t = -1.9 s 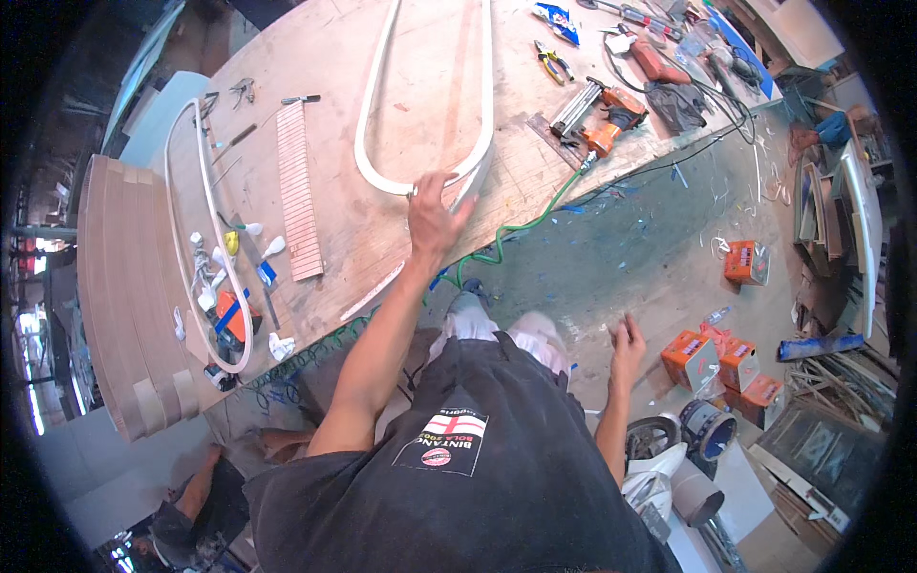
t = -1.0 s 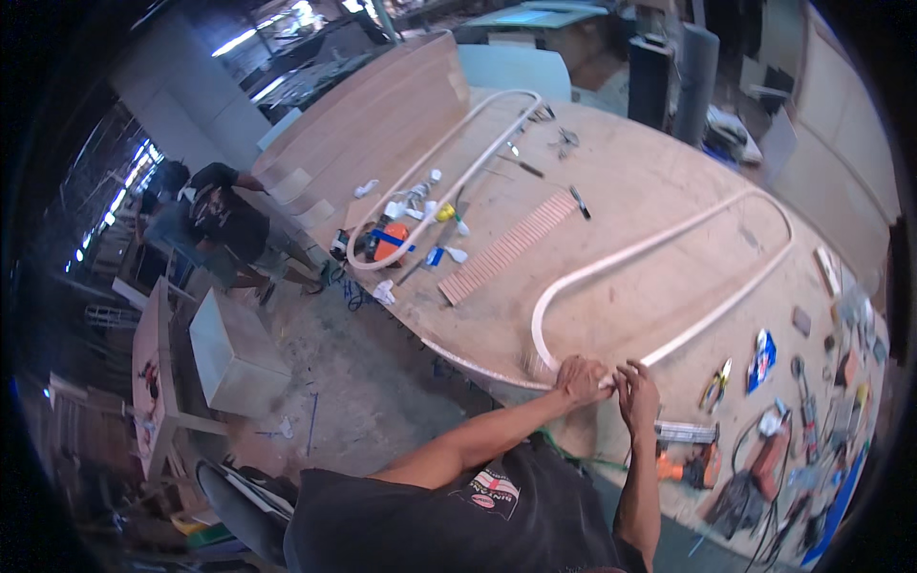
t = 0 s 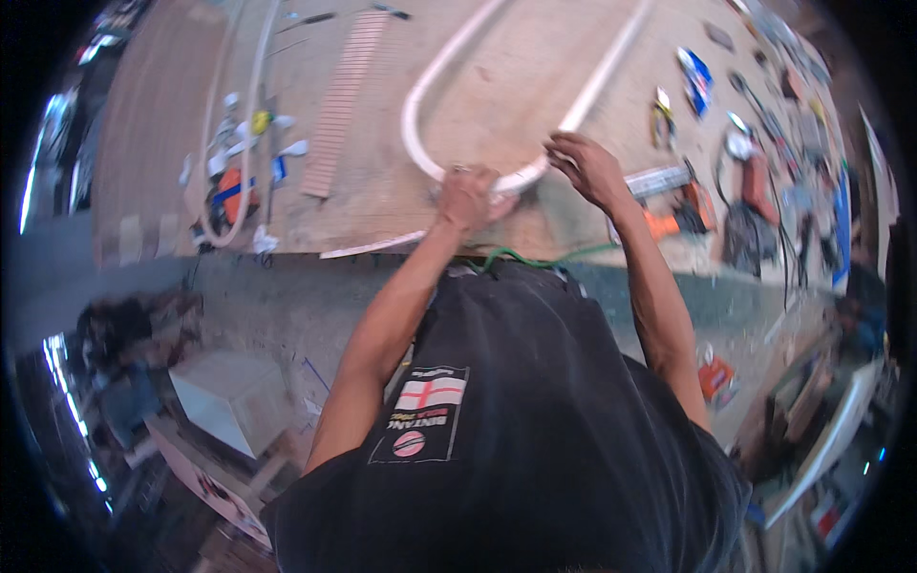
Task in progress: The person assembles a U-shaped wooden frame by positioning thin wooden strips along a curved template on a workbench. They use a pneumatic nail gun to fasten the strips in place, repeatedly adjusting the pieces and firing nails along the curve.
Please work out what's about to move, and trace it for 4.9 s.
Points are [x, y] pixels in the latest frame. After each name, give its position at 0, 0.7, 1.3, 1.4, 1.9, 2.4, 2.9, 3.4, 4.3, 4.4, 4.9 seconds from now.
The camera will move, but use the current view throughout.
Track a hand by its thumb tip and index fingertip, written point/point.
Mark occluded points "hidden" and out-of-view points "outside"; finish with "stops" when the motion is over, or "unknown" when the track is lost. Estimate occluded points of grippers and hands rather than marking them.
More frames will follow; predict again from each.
orange pneumatic nail gun: [671, 201] [660, 204] [658, 204] [657, 207] [670, 219] [634, 200] [592, 202] [590, 201] [592, 201] [595, 199] [585, 206]
long oval wooden frame: [519, 83] [507, 103] [512, 93] [511, 95] [509, 103] [505, 107] [506, 111] stops
thin kerf-cut wooden strip: [390, 242] [390, 251] [393, 234] [393, 235] [396, 233] [397, 233] stops
left hand: [513, 201]/[497, 185] [507, 201]/[497, 185] [506, 202]/[497, 186] [507, 202]/[498, 187] [514, 199]/[501, 193] [518, 200]/[504, 194] [527, 197]/[515, 191] stops
right hand: [555, 159]/[549, 146] [677, 219]/[695, 231] [661, 212]/[669, 220] [663, 212]/[669, 218] [676, 225]/[679, 229] [625, 193]/[641, 173] [574, 201]/[595, 169] [573, 201]/[593, 168] [576, 201]/[595, 170] [576, 200]/[596, 170] [569, 207]/[589, 173]

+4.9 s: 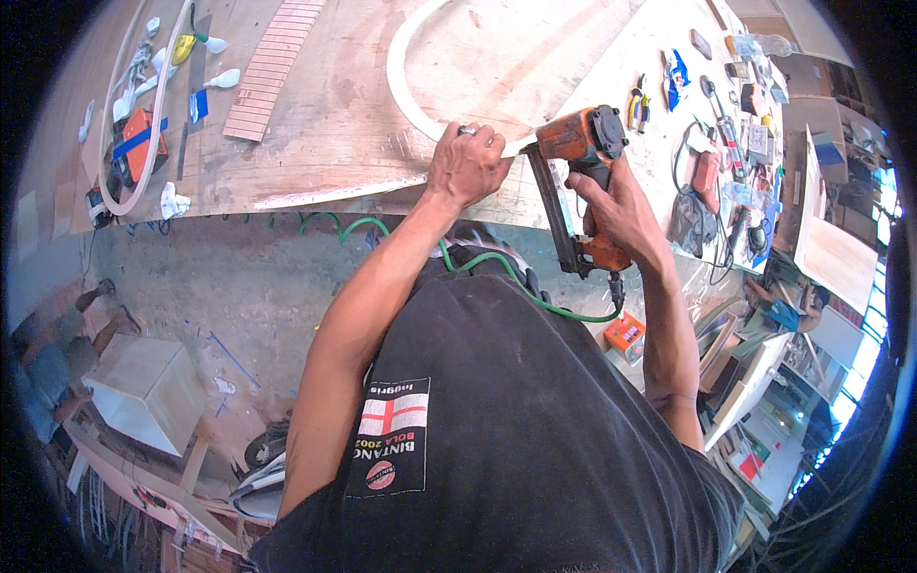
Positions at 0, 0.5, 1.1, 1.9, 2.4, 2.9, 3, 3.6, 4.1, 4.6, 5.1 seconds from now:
orange pneumatic nail gun: [579, 178] [611, 188] [625, 204] [614, 200] [586, 186] [578, 188] [578, 188] [578, 191] [578, 191] [578, 195] [619, 206]
long oval wooden frame: [496, 66] [496, 61] [501, 59] [494, 65] [498, 74] [500, 77] [500, 78] [496, 84] [493, 87] [490, 97] [490, 84]
thin kerf-cut wooden strip: [355, 191] [359, 189] [351, 188] [332, 193] [342, 188] stops
left hand: [509, 158]/[497, 149] [510, 163]/[491, 149] [500, 157]/[478, 148] [465, 167]/[466, 136] [479, 170]/[478, 144] stops
right hand: [576, 180]/[591, 146] [607, 185]/[620, 164] [627, 201]/[636, 181] [614, 201]/[624, 176] [583, 190]/[599, 154] [573, 187]/[589, 160] [574, 187]/[592, 158] [575, 195]/[595, 164] [574, 192]/[595, 160] [574, 196]/[594, 166] [616, 204]/[632, 183]

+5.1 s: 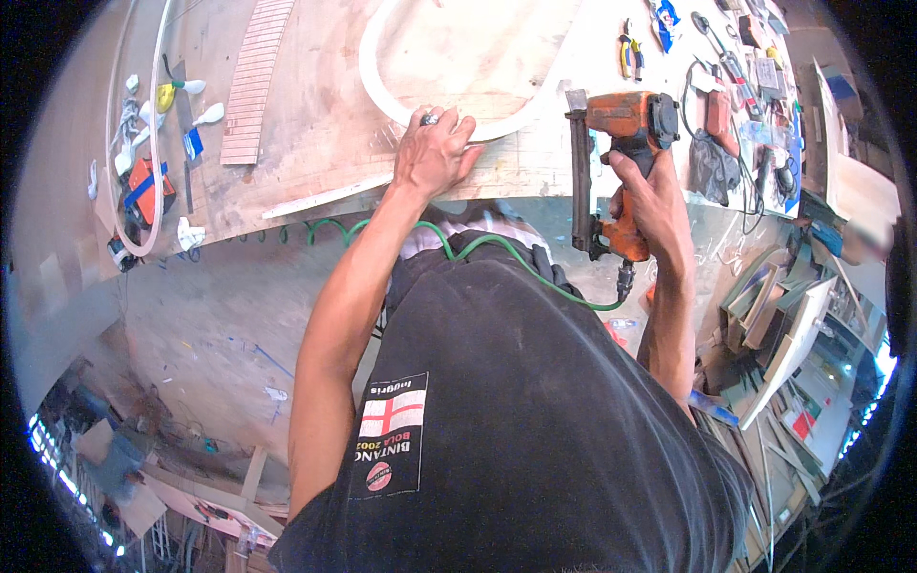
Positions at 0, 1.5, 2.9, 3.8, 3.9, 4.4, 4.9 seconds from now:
orange pneumatic nail gun: [620, 160] [572, 156] [610, 168] [594, 164] [591, 163] [575, 162] [568, 159]
thin kerf-cut wooden strip: [341, 193] [341, 171] stops
right hand: [615, 159]/[632, 134] [566, 161]/[583, 122] [606, 167]/[623, 138] [588, 164]/[606, 131] [586, 166]/[604, 131] [571, 166]/[590, 130] [563, 164]/[583, 122]

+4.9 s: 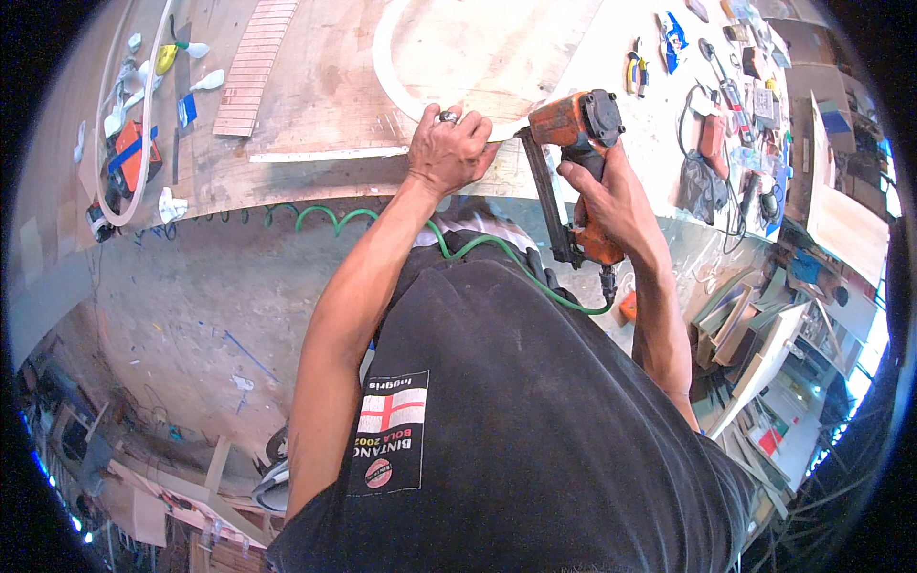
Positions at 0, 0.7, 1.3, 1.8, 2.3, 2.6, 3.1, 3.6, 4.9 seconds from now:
orange pneumatic nail gun: [572, 163] [566, 168] [563, 163] [634, 162] [621, 143] [615, 140] [627, 141] [640, 143] [640, 143]
long oval wooden frame: [479, 60] [478, 63] [477, 62] [481, 52] [486, 39] [481, 33] outside [498, 16] [482, 39]
left hand: [491, 146]/[481, 132] [494, 148]/[484, 134] [494, 145]/[484, 132] [491, 146]/[481, 132] [482, 143]/[464, 131] [483, 141]/[458, 135] [482, 145]/[460, 139] [491, 147]/[474, 135] [467, 149]/[467, 128]
right hand: [567, 167]/[588, 130] [565, 173]/[585, 142] [563, 167]/[583, 127] [648, 142]/[641, 140] [633, 140]/[622, 145] [622, 143]/[617, 167] [636, 144]/[634, 167] [538, 66]/[558, 67] [509, 143]/[506, 124]

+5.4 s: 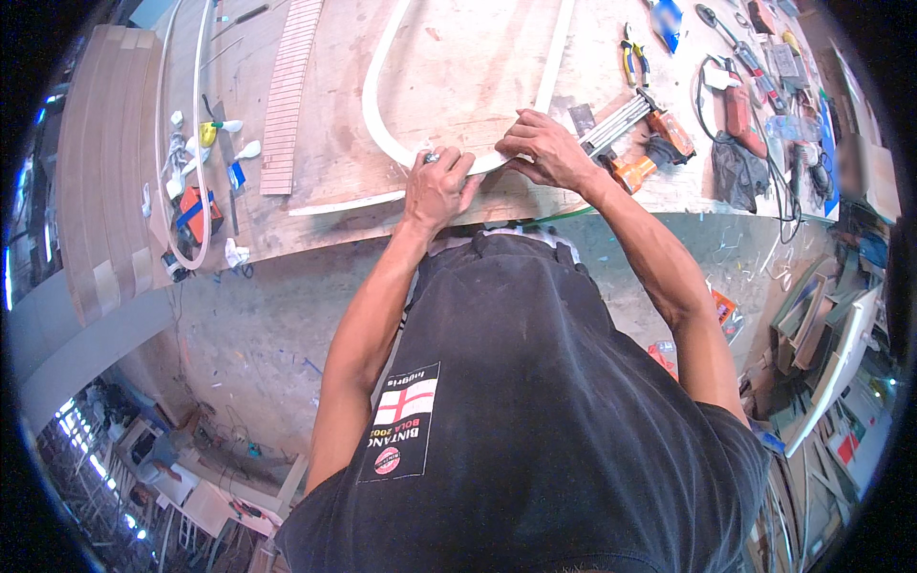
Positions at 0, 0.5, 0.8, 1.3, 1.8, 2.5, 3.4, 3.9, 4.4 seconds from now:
orange pneumatic nail gun: [639, 139] [639, 139] [639, 139] [639, 139] [639, 139] [640, 150] [518, 194] stops
left hand: [476, 180]/[471, 162] [476, 181]/[470, 163] [475, 180]/[471, 162] [476, 183]/[473, 160] [477, 183]/[475, 158] [482, 179]/[480, 152] [500, 176]/[493, 150] stops
right hand: [511, 168]/[503, 150] [510, 169]/[501, 150] [509, 169]/[499, 150] [511, 171]/[499, 153] [564, 141]/[580, 109] [645, 158]/[653, 162] [559, 190]/[573, 147] stops

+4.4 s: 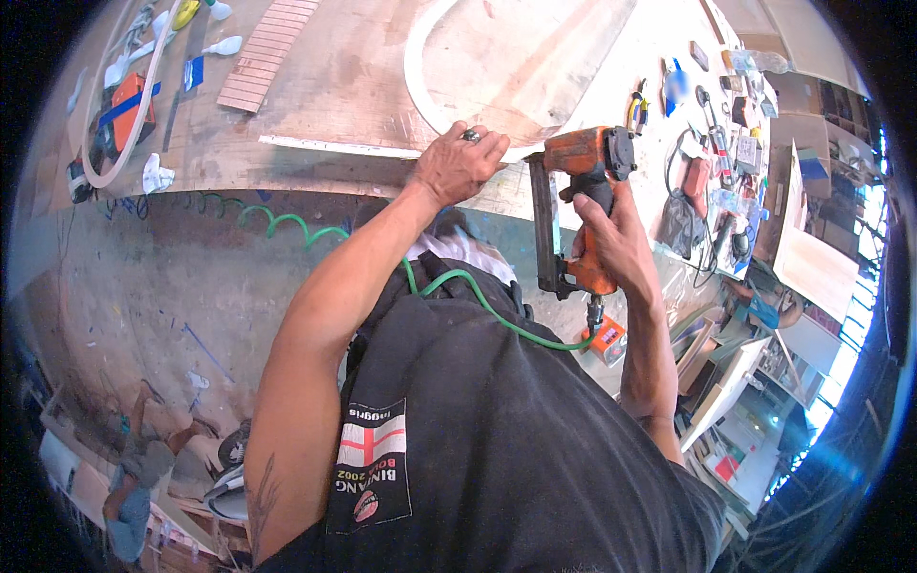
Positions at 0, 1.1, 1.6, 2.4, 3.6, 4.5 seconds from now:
orange pneumatic nail gun: [582, 196] [569, 194] [639, 189] [616, 180] stops
long oval wooden frame: [506, 69] [499, 79] [508, 58] [559, 7] [542, 6] outside
thin kerf-cut wooden strip: [352, 149] [349, 150] [347, 149] [354, 148] [363, 163] [386, 103]
left hand: [498, 167]/[503, 140] [500, 166]/[504, 139] [491, 166]/[499, 137] [497, 164]/[475, 151] [502, 181]/[496, 162] [499, 195]/[480, 179]
right hand: [578, 201]/[591, 164] [570, 202]/[584, 163] [652, 185]/[644, 175] [617, 185]/[602, 202] [681, 152]/[673, 152] [696, 28]/[717, 31]

